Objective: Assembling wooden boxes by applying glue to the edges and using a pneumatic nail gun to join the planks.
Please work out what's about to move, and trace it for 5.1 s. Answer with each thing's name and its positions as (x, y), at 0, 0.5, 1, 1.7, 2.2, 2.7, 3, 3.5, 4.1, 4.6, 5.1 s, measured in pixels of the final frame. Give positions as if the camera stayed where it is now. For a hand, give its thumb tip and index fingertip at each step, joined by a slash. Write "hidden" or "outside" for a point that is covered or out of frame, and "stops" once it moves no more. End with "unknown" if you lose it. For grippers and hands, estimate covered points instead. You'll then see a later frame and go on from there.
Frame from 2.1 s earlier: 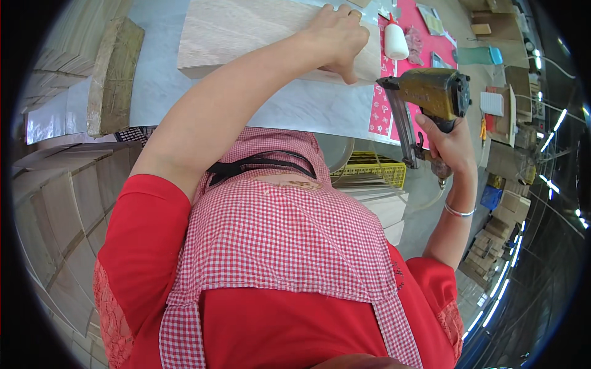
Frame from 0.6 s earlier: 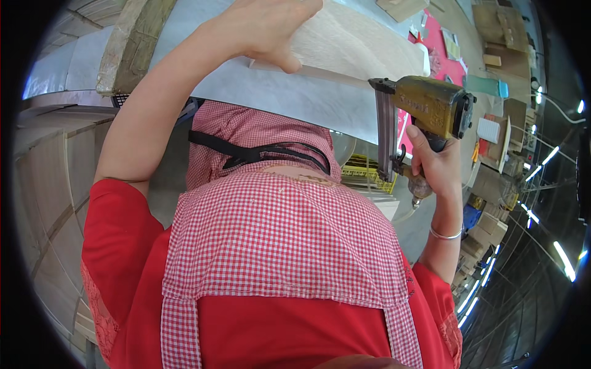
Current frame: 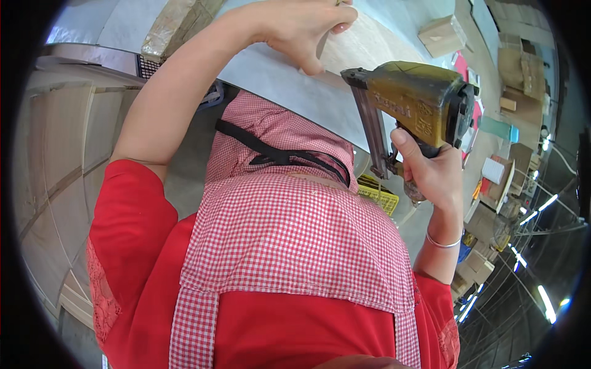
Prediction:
yellow pneumatic nail gun: (414, 109) (410, 104) (431, 130) (424, 171) (435, 167) (435, 168) (419, 176) (458, 168) (449, 172) (453, 176) (451, 172)
open wooden box: (371, 51) (377, 43) (327, 41) (363, 64) (363, 72) (365, 79) (364, 74) (379, 68) (368, 70) (387, 80) (400, 91)
left hand: (315, 66)/(337, 26) (324, 61)/(343, 24) (294, 139)/(269, 74) outside outside outside outside (299, 38)/(289, 10) (372, 100)/(395, 63) (342, 74)/(370, 32) (368, 98)/(384, 60)
right hand: (400, 129)/(403, 130) (384, 126)/(389, 129) (411, 151)/(421, 138) (410, 187)/(422, 170) (419, 184)/(426, 175) (416, 182)/(419, 177) (407, 191)/(416, 178) (443, 177)/(443, 180) (435, 181)/(433, 184) (436, 182)/(433, 186) unknown

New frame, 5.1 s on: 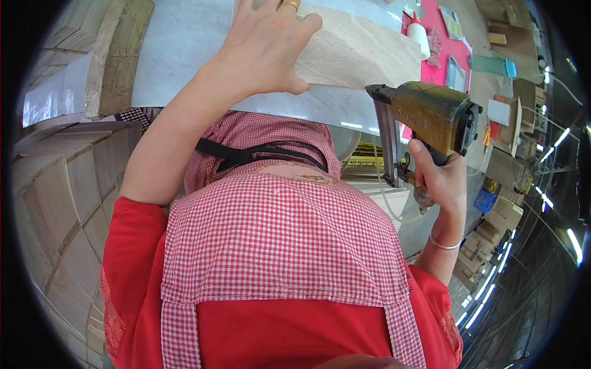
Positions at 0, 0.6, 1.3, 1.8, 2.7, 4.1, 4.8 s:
yellow pneumatic nail gun: (438, 128) (432, 123) (370, 109) (383, 75) (352, 34) (438, 105) (438, 105)
open wooden box: (340, 51) (311, 45) (313, 41) (302, 32) (282, 51) (259, 20) (226, 26)
left hand: (312, 70)/(312, 24) (252, 93)/outside (280, 85)/(274, 7) (284, 87)/(258, 2) (266, 101)/(217, 16) (212, 58)/(214, 55) (206, 108)/(192, 82)

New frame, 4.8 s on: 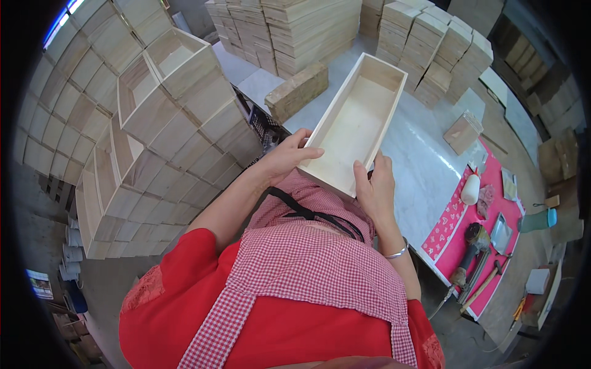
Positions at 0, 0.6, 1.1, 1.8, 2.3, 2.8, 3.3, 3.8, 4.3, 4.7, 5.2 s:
open wooden box: (355, 122) (231, 48) (107, 132) hidden hidden hidden hidden hidden hidden hidden hidden
long wooden plank: hidden hidden hidden hidden hidden outside outside (352, 103) (335, 119) stops
small square wooden panel: hidden hidden hidden (454, 128) (461, 140) (467, 150) (442, 182) (436, 193) (423, 192) (416, 189) (400, 187)
left hand: (323, 151)/(321, 140) (206, 141)/(188, 94) (99, 156)/(102, 151) (61, 163)/(59, 162) (314, 121)/(316, 131) outside outside (347, 73)/(353, 75) (335, 120)/(343, 110) (367, 163)/(387, 137) (368, 169)/(390, 140)
right hand: (358, 165)/(371, 149) (331, 151)/(330, 113) (319, 151)/(312, 124) (400, 152)/(419, 140) (446, 135)/(472, 149) (448, 152)/(480, 161) (423, 184)/(453, 190) (433, 201)/(441, 203) (421, 201)/(431, 201) (410, 203)/(420, 203) (391, 208)/(400, 205)

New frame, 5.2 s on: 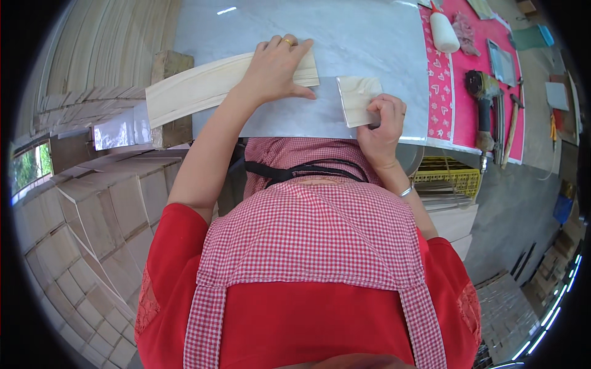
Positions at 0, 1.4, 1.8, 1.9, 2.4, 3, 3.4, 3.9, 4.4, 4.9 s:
yellow pneumatic nail gun: (483, 94) (483, 94) (483, 94) (483, 94) (483, 94) (483, 94) (483, 94) (483, 94) (481, 95) (499, 82)
long wooden plank: (233, 81) (239, 71) (237, 72) (238, 72) (239, 73) (240, 74) (239, 73) (246, 68) (240, 81) (238, 70)
small square wooden panel: (359, 100) hidden (331, 68) (331, 68) (339, 69) hidden hidden hidden hidden hidden
left hand: (309, 90)/(307, 42) (317, 94)/(322, 38) (315, 95)/(321, 38) (315, 95)/(321, 38) (314, 95)/(320, 39) (318, 95)/(322, 39) (316, 96)/(320, 39) (317, 96)/(324, 38) (316, 98)/(318, 42) (332, 85)/(330, 34)

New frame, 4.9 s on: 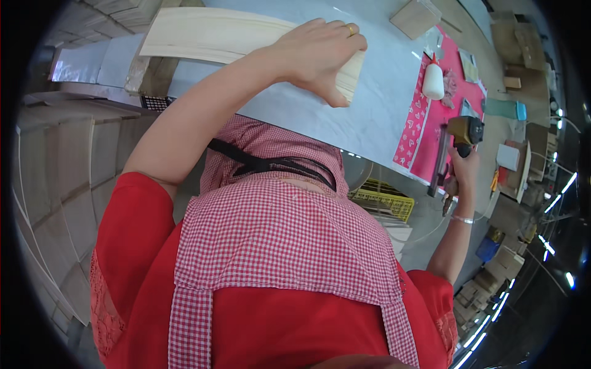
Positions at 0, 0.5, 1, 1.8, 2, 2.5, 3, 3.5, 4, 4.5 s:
yellow pneumatic nail gun: (464, 135) (431, 121) (426, 111) (433, 67) (432, 65) (452, 75) (446, 137) stops
long wooden plank: (254, 39) (257, 37) (257, 41) (252, 42) (253, 44) (249, 39) outside (293, 65) (279, 74) (288, 66)
small square wooden panel: hidden hidden hidden hidden hidden hidden (416, 20) (416, 20) (422, 51) (378, 115)
left hand: (337, 91)/(358, 47) (335, 95)/(358, 50) (337, 96)/(358, 53) (341, 102)/(341, 55) (341, 102)/(340, 57) (348, 90)/(346, 35) outside (260, 64)/(264, 61) (259, 108)/(264, 108) (341, 119)/(361, 81)
right hand: (449, 147)/(455, 148) (427, 151)/(435, 121) (423, 142)/(432, 114) (429, 95)/(435, 73) (428, 93)/(433, 71) (438, 94)/(445, 87) (434, 154)/(451, 146) (403, 32)/(439, 41) (400, 48)/(418, 58) (372, 123)/(387, 106)

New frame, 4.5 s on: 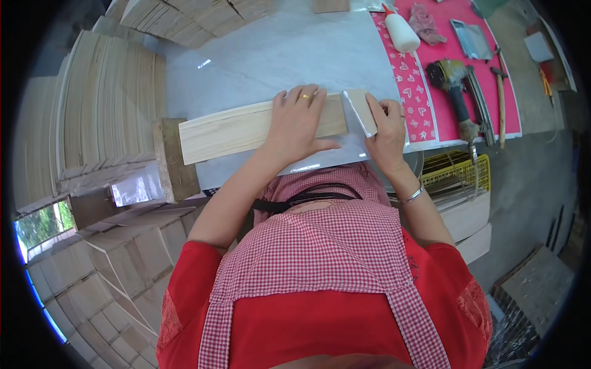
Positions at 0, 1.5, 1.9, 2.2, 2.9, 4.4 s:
long wooden plank: (262, 125) (254, 114) (253, 114) (254, 114) (256, 113) (260, 113)
small square wooden panel: (360, 113) (335, 106) (335, 106) (336, 106) (347, 110) hidden
left hand: (334, 137)/(326, 94) (333, 130)/(328, 75) (332, 131)/(327, 76) (334, 131)/(329, 76) (336, 131)/(331, 74) (342, 128)/(335, 72)
right hand: (371, 119)/(371, 95) (331, 120)/(339, 88) (331, 120)/(339, 88) (331, 121)/(339, 88) (335, 157)/(349, 100) (362, 174)/(365, 127)

